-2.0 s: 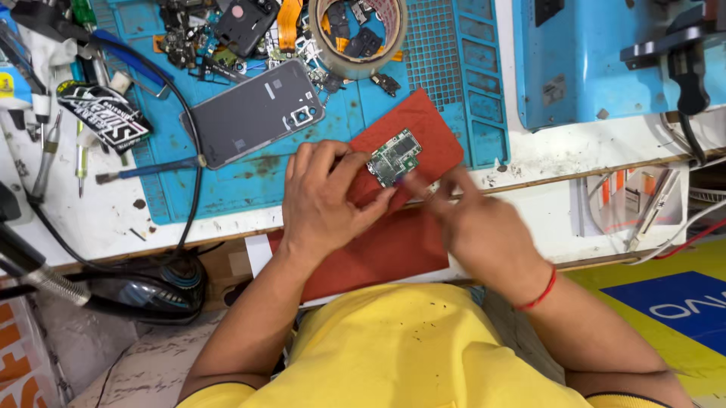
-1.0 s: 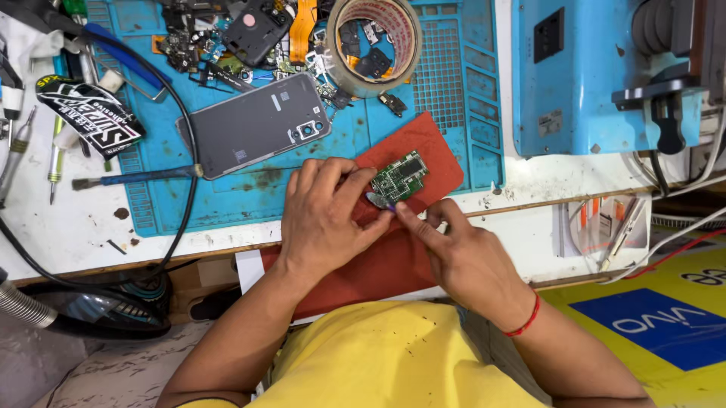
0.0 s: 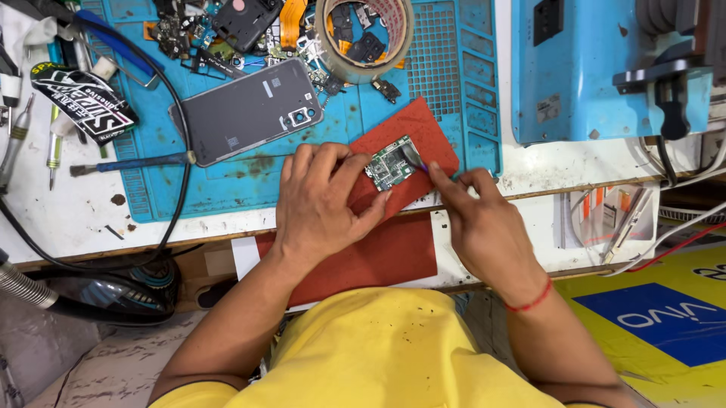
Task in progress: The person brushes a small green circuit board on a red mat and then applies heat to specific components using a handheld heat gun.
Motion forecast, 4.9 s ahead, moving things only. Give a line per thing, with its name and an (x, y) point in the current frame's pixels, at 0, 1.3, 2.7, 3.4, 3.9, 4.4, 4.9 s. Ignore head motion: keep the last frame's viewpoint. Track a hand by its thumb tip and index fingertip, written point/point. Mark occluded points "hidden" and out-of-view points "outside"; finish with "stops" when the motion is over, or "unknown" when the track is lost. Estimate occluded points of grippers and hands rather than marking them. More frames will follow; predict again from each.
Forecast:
purple toothbrush: (424, 168) (395, 183) (422, 153) (401, 171) (385, 189) (404, 192) (412, 167)
right hand: (450, 205)/(432, 165) (426, 217)/(403, 186) (447, 193)/(429, 151) (430, 206)/(409, 170) (422, 232)/(396, 192) (440, 234)/(412, 197) (435, 218)/(411, 177)

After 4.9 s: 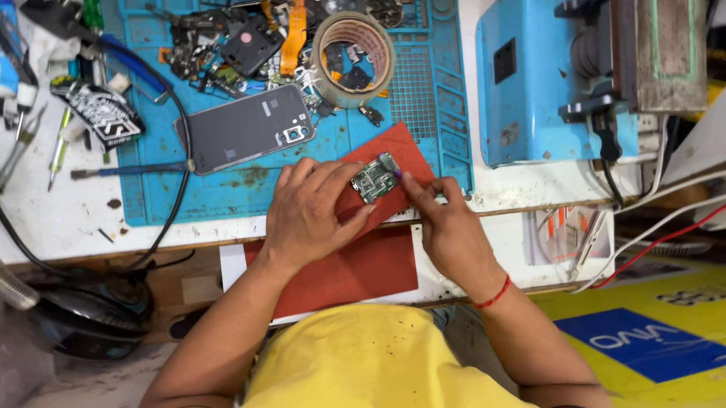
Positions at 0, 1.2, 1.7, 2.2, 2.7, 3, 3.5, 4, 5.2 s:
purple toothbrush: (399, 173) (384, 188) (389, 199) (393, 184) (403, 163) (396, 178) (402, 177) (395, 172) (397, 181)
left hand: (370, 209)/(360, 164) (370, 205)/(353, 156) (370, 202)/(351, 153) (376, 204)/(353, 168) (371, 202)/(350, 174) (370, 202)/(349, 174) (366, 209)/(349, 182) (366, 206)/(351, 177) (370, 201)/(352, 176)
right hand: (421, 220)/(398, 181) (411, 211)/(384, 177) (423, 229)/(393, 196) (421, 225)/(397, 197) (431, 200)/(405, 165) (433, 226)/(404, 190) (436, 221)/(406, 191) (418, 207)/(396, 175) (423, 224)/(400, 187)

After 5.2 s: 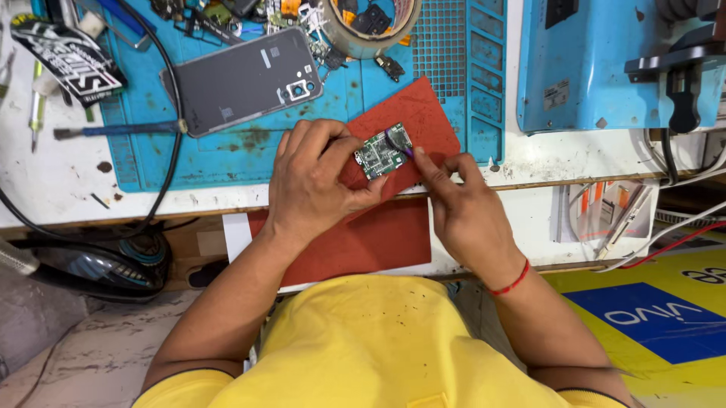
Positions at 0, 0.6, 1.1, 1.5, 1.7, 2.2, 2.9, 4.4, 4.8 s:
purple toothbrush: (410, 153) (387, 170) (396, 166) (388, 179) (405, 158) (386, 182) (380, 163) (385, 176) (414, 138)
left hand: (378, 175)/(359, 146) (376, 177)/(357, 142) (377, 181)/(357, 149) (376, 179)/(355, 148) (375, 180)/(354, 146) (369, 185)/(359, 141) (370, 178)/(357, 125) (365, 182)/(356, 143) (369, 183)/(358, 142)
right hand: (434, 203)/(412, 160) (437, 200)/(399, 162) (437, 186)/(408, 151) (432, 201)/(404, 163) (442, 208)/(409, 167) (434, 209)/(402, 168) (421, 208)/(397, 167) (432, 212)/(402, 169) (431, 192)/(409, 148)

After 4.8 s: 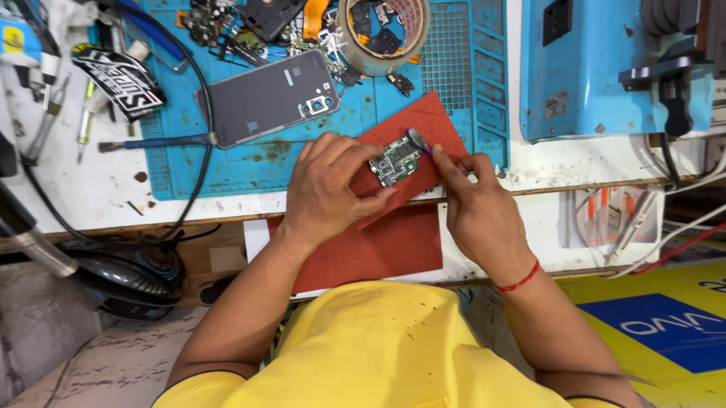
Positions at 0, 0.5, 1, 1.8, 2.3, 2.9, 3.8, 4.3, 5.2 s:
purple toothbrush: (429, 150) (421, 155) (416, 159) (392, 187) (422, 165) (404, 179) (408, 178) (408, 188) (418, 157)
right hand: (445, 200)/(425, 158) (450, 209)/(421, 169) (441, 212)/(416, 171) (435, 219)/(407, 180) (446, 212)/(430, 169) (432, 223)/(413, 183) (439, 206)/(414, 170) (449, 223)/(418, 182) (447, 207)/(418, 173)

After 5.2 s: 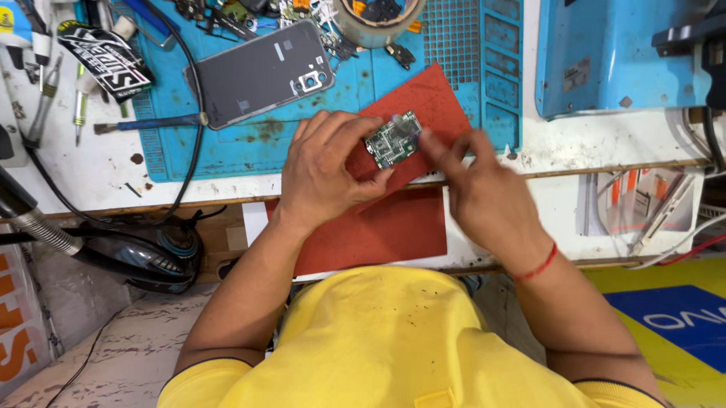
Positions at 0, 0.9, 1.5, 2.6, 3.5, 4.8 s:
purple toothbrush: (417, 136) (423, 125) (393, 168) (406, 161) (427, 126) (431, 130)
left hand: (384, 170)/(378, 122) (386, 168)/(378, 119) (382, 171)/(378, 117) (386, 171)/(372, 115) (385, 169)/(368, 135) (386, 172)/(365, 137)
right hand: (448, 189)/(417, 153) (449, 178)/(424, 135) (445, 195)/(411, 154) (433, 189)/(406, 150) (453, 179)/(423, 142) (453, 182)/(429, 141)

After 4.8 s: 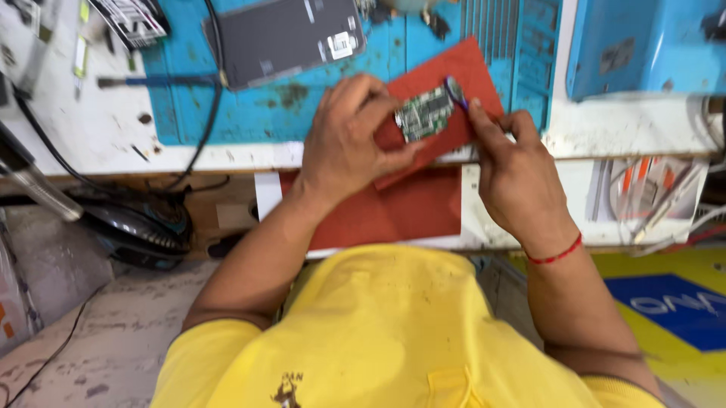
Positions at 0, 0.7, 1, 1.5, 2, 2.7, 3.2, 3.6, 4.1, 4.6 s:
purple toothbrush: (464, 104) (472, 97) (443, 120) (452, 101) (426, 114) (449, 107) (450, 111) (441, 139) (456, 108) (447, 111)
left hand: (414, 148)/(396, 109) (414, 137)/(408, 93) (408, 150)/(411, 102) (410, 149)/(411, 103) (407, 148)/(406, 101) (404, 148)/(399, 105) (403, 147)/(399, 108) (406, 142)/(402, 100) (407, 142)/(393, 109) (410, 141)/(392, 107)
right hand: (483, 161)/(462, 116) (523, 120)/(481, 91) (499, 134)/(457, 106) (510, 119)/(469, 90) (489, 123)/(445, 105) (490, 130)/(449, 114) (496, 133)/(451, 111) (493, 155)/(459, 116) (478, 164)/(460, 115) (465, 147)/(451, 105)

